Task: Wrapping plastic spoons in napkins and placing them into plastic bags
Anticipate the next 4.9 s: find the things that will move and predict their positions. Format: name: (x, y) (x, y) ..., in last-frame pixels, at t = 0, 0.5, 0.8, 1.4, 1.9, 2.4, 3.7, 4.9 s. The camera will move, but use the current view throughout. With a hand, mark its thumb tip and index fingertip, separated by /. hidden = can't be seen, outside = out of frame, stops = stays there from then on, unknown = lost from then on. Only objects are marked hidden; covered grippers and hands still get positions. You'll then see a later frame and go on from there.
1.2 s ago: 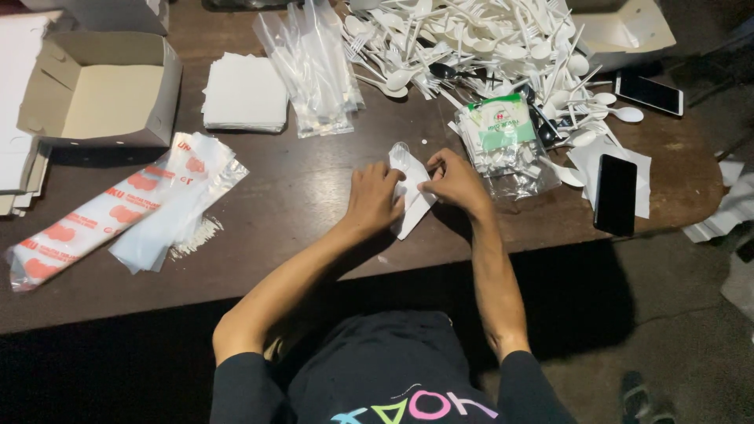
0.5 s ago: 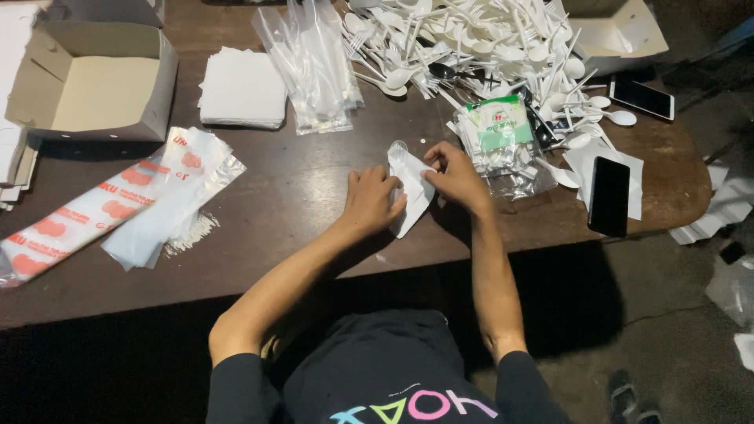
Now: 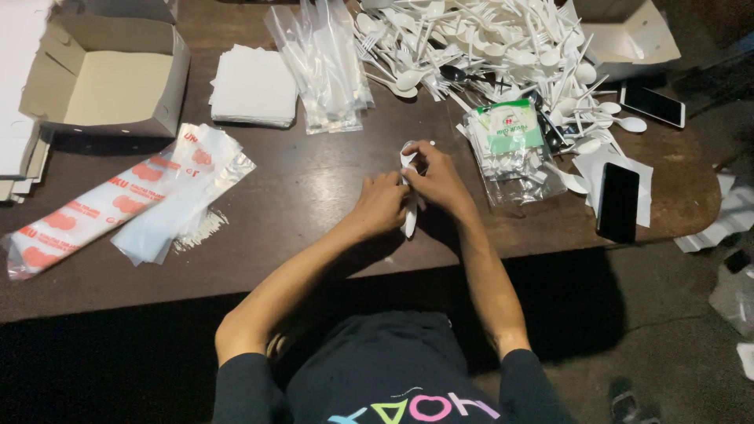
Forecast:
plastic spoon wrapped in white napkin: (410, 191) (404, 190) (401, 190) (403, 185) (405, 185) (395, 171) (377, 162) (372, 176)
left hand: (405, 208)/(406, 200) (398, 205)/(395, 193) (383, 182)/(383, 175) (408, 200)/(395, 198) (407, 192)/(396, 184) (389, 174)/(387, 167) (383, 163)/(370, 152) (356, 153)/(345, 141)
right hand: (406, 172)/(405, 153) (418, 170)/(399, 148) (409, 175)/(394, 149) (419, 162)/(426, 158) (406, 172)/(419, 152) (388, 161)/(405, 133) (383, 164)/(389, 134) (379, 188)/(374, 162)

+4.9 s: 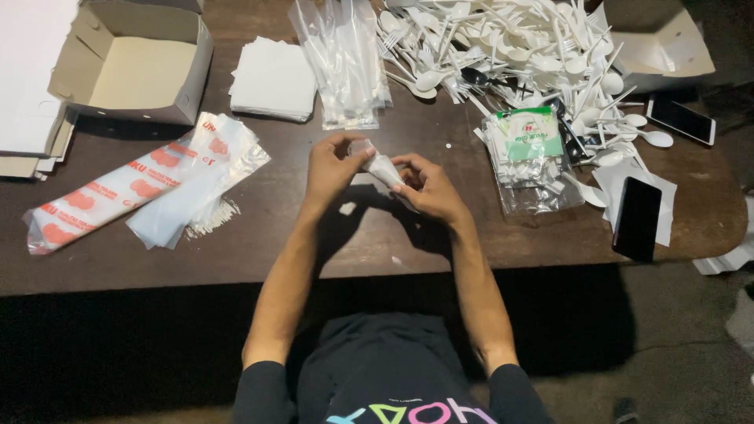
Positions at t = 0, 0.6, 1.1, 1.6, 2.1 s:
plastic spoon wrapped in white napkin: (388, 174) (380, 182) (365, 177) (383, 187) (383, 187)
left hand: (373, 151)/(364, 137) (361, 168)/(358, 160) (339, 160)/(331, 153) (180, 223)/(176, 198) (175, 218)/(172, 216)
right hand: (394, 187)/(392, 160) (393, 192)/(393, 184) (376, 174)/(374, 159) (238, 199)/(224, 178) (210, 211)/(193, 192)

